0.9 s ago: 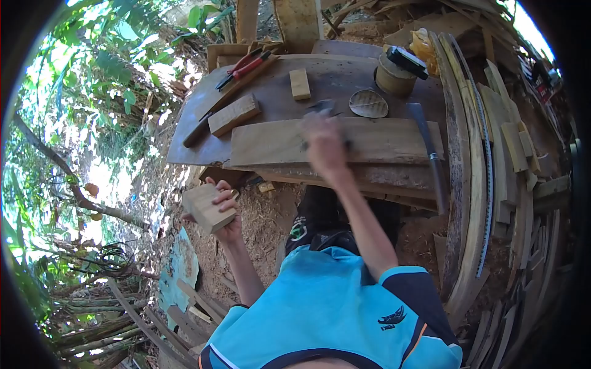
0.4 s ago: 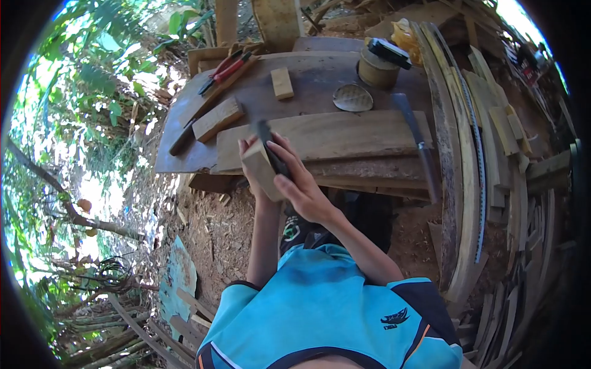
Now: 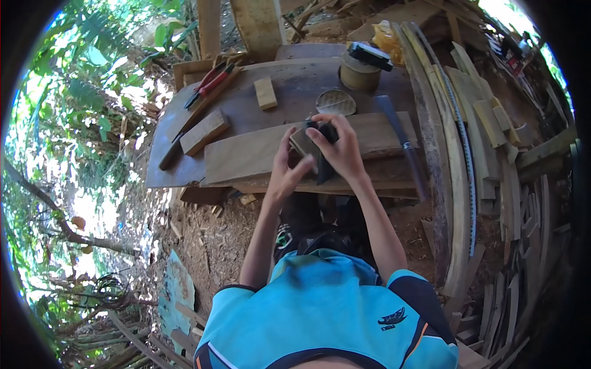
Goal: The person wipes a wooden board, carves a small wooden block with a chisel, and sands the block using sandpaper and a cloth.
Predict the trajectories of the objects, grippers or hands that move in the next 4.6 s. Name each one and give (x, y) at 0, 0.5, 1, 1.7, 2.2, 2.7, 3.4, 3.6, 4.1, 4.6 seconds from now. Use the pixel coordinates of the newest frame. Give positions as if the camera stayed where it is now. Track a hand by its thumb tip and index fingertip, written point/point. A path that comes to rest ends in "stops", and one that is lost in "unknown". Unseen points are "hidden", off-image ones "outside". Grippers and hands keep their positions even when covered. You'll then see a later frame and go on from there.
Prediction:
chunky pale wooden block: (306, 146) (305, 148) (310, 149) (298, 152) (299, 146) (259, 151) (265, 143) (289, 148) (286, 145) (255, 184)
dark cloth: (324, 148) (317, 146) (324, 156) (300, 137) (321, 167) (273, 174) (330, 145) (294, 136) (320, 135) (252, 163)
left hand: (315, 157)/(296, 129) (315, 170)/(291, 133) (312, 178)/(290, 136) (319, 171)/(291, 130) (310, 170)/(289, 128) (244, 152)/(253, 130) (290, 155)/(273, 136) (316, 158)/(292, 128) (295, 157)/(281, 123) (221, 171)/(240, 160)
right hand: (313, 130)/(317, 118) (297, 165)/(292, 151) (322, 171)/(310, 158) (301, 146)/(288, 129) (293, 145)/(278, 135) (257, 154)/(253, 124) (333, 108)/(333, 99) (284, 119)/(283, 92) (318, 123)/(301, 104) (252, 175)/(229, 157)

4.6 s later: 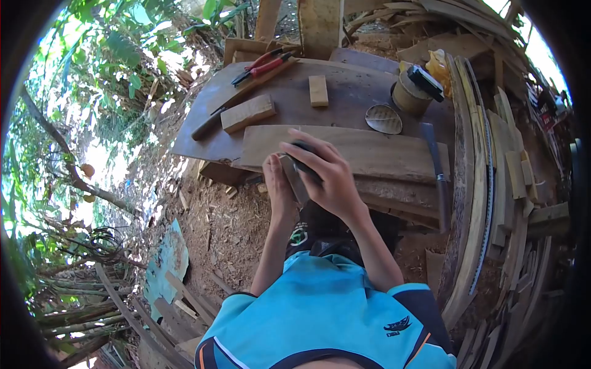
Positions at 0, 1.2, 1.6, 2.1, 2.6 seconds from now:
chunky pale wooden block: (294, 178) (365, 83) stops
dark cloth: (306, 159) (380, 221) (408, 188) (382, 133) (296, 132)
round sandpaper disc: (384, 119) (386, 125) (382, 145) (223, 192) (217, 201)
long flat wooden board: (347, 152) (347, 152) (345, 169) (340, 197) (341, 187)
left hand: (265, 157)/(284, 151) (395, 142)/(391, 121) (379, 155)/(384, 142) (225, 199)/(224, 187) (208, 208)/(213, 200)
right hand: (302, 171)/(287, 147) (385, 225)/(385, 203) (415, 186)/(421, 171) (395, 129)/(395, 112) (311, 131)/(291, 117)

